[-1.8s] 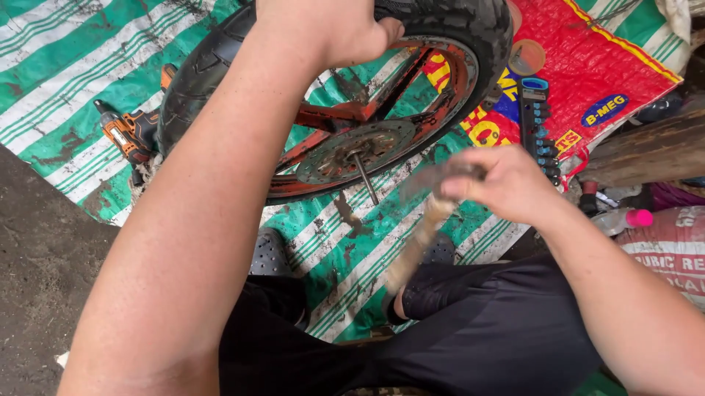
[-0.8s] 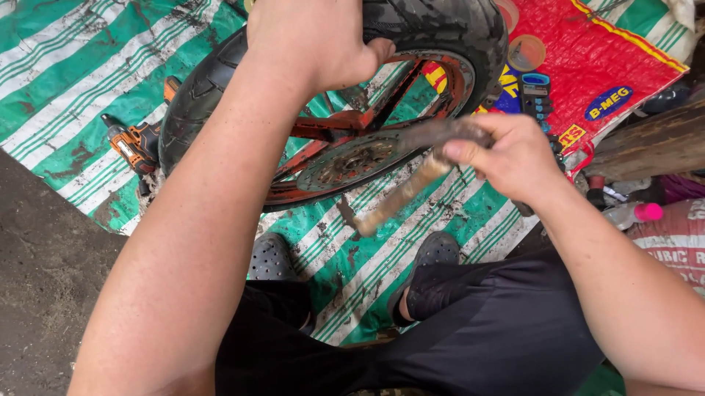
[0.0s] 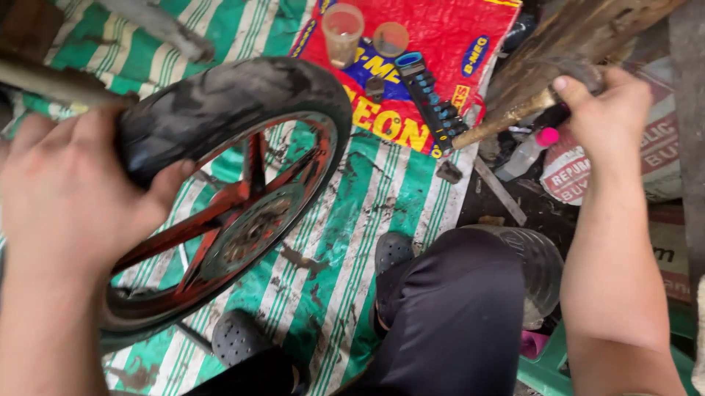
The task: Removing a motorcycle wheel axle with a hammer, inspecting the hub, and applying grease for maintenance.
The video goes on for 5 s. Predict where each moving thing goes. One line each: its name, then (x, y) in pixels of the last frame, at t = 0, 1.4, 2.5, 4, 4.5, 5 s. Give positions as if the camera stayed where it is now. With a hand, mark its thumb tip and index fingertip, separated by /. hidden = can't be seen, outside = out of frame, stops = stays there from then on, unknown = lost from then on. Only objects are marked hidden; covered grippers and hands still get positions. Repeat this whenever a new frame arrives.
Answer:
motorcycle wheel with orange rim: (215, 204) (261, 176) hidden hidden hidden hidden
wooden-handled claw hammer: (529, 107) (381, 129) (381, 129) (381, 129) (399, 148) (407, 152)
left hand: (183, 168)/(122, 124) (241, 227)/(174, 163) unknown
right hand: (559, 78)/(574, 71) (407, 105)/(409, 70) (373, 138)/(379, 135) (387, 131)/(388, 127) (393, 152)/(399, 150) (407, 167)/(418, 166)

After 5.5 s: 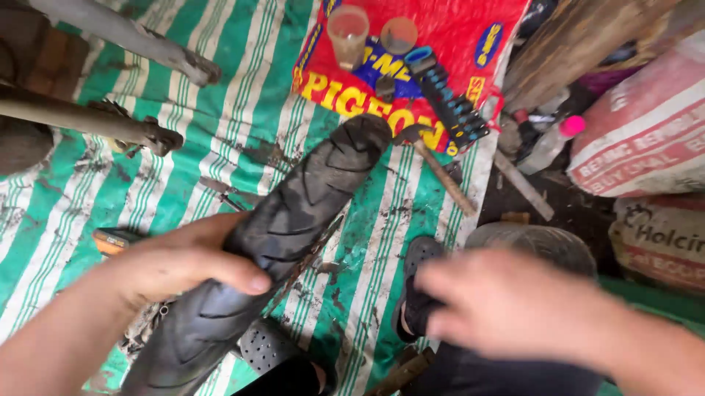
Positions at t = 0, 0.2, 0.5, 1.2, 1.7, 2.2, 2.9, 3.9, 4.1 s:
motorcycle wheel with orange rim: (270, 247) (287, 276) (277, 254) (359, 230) (270, 229) (210, 173) (185, 158) (195, 172) (195, 172)
left hand: (256, 288)/(291, 248) (295, 299)/(317, 259) (276, 251)/(285, 231) (279, 199)/(292, 173) (166, 219)/(174, 183) (84, 140)/(116, 124) (40, 108)/(87, 112) (241, 239)/(257, 248) (241, 222)/(260, 239)
right hand: (431, 305)/(444, 289) outside/(404, 386) (440, 349)/(440, 331) (640, 300)/(641, 286) (535, 258)/(539, 240) (470, 245)/(469, 230) (476, 237)/(476, 224) (427, 324)/(417, 298) (419, 320)/(413, 297)

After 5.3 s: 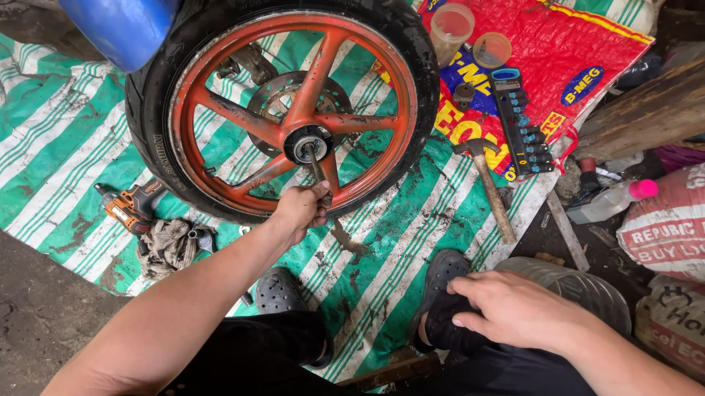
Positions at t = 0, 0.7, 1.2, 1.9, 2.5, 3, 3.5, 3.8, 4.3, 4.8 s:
long steel axle bolt: (317, 173) (316, 173) (317, 166) (317, 155) (315, 151) (322, 180) (317, 178) (316, 177) (314, 227) (354, 191)
left hand: (328, 181)/(330, 196) (345, 271)/(296, 260) (368, 367)/(352, 325) (385, 324)/(368, 325) (365, 349)/(358, 322) (375, 333)/(377, 328) (367, 346)/(360, 324) (367, 364)/(358, 320) (363, 363)/(358, 311) (254, 236)/(256, 220)
right hand: (457, 319)/(453, 293) (424, 314)/(427, 294) (324, 174)/(335, 164) (325, 160)/(329, 155) (321, 155)/(326, 152) (345, 208)/(352, 206) (339, 205)/(348, 205) (334, 200)/(343, 203) (336, 239)/(348, 243) (461, 209)/(453, 196)

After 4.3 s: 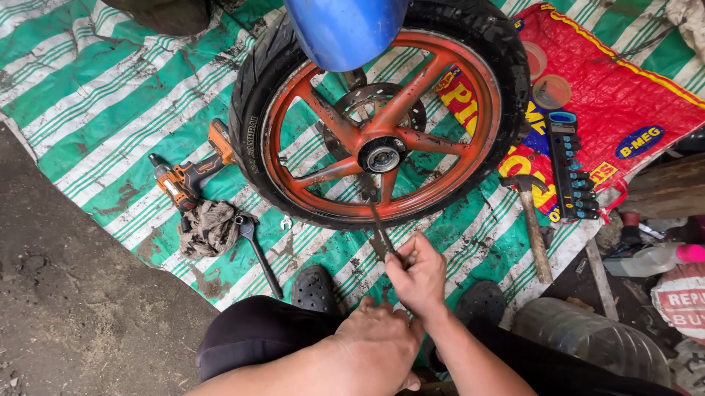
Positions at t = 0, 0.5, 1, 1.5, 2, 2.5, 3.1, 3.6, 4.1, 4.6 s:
long steel axle bolt: (387, 242) (469, 217) (506, 295) (499, 285) (489, 276) (483, 273) (594, 228) (620, 231) (615, 229) (651, 209)
left hand: (418, 388)/(410, 332) (356, 246)/(352, 230) (357, 254)/(360, 248) (351, 253)/(352, 247) (370, 269)/(371, 254) (370, 271)/(372, 256) (369, 282)/(355, 236) (360, 301)/(350, 263) (366, 305)/(359, 263) (389, 319)/(384, 288)
right hand: (393, 255)/(405, 261) (557, 253)/(549, 239) (629, 311)/(610, 293) (603, 312)/(608, 294) (572, 284)/(582, 262) (565, 278)/(576, 261) (633, 229)/(632, 224) (683, 216)/(677, 220) (647, 215)/(647, 221) (702, 197)/(690, 200)

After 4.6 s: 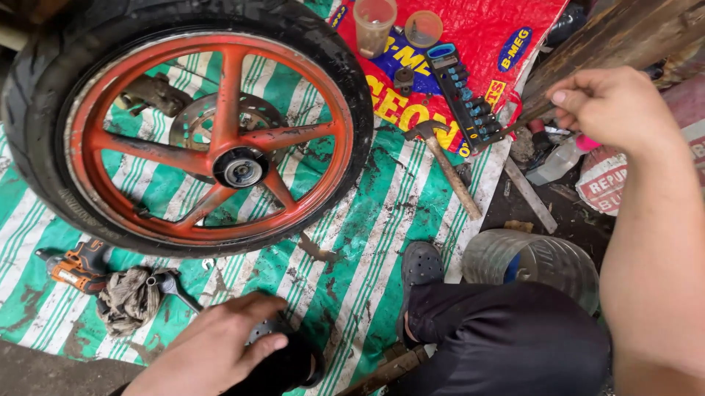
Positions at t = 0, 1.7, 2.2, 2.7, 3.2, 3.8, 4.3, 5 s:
long steel axle bolt: (518, 123) (412, 91) stops
right hand: (556, 95)/(549, 101) (402, 126)/(407, 121) (438, 112)/(438, 89) (400, 269)/(389, 240) (379, 264)/(374, 240) (401, 254)/(386, 228) (416, 234)/(410, 215) (433, 225)/(428, 207)

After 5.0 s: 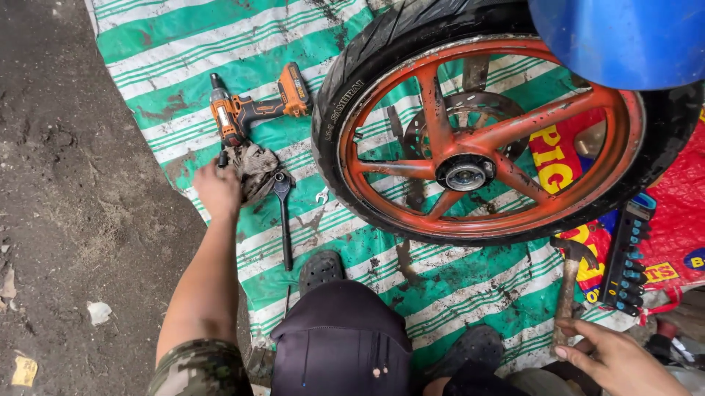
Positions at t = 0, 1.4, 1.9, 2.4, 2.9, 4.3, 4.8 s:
motorcycle wheel with orange rim: (496, 126) (480, 133) (506, 152) (522, 282) (576, 336) (474, 179) (480, 166)
dirty gray rag: (253, 171) (269, 198) (269, 198) (269, 198) (269, 198) hidden hidden
left hand: (227, 169)/(211, 165) (589, 1)/(538, 33) (652, 27)/(571, 41) (647, 309)/(599, 286) outside (563, 147)/(560, 71) unknown
right hand: (558, 348)/(555, 326) (540, 387)/(538, 349) (613, 380)/(612, 349) outside outside (674, 355)/outside (645, 361)/(702, 303)

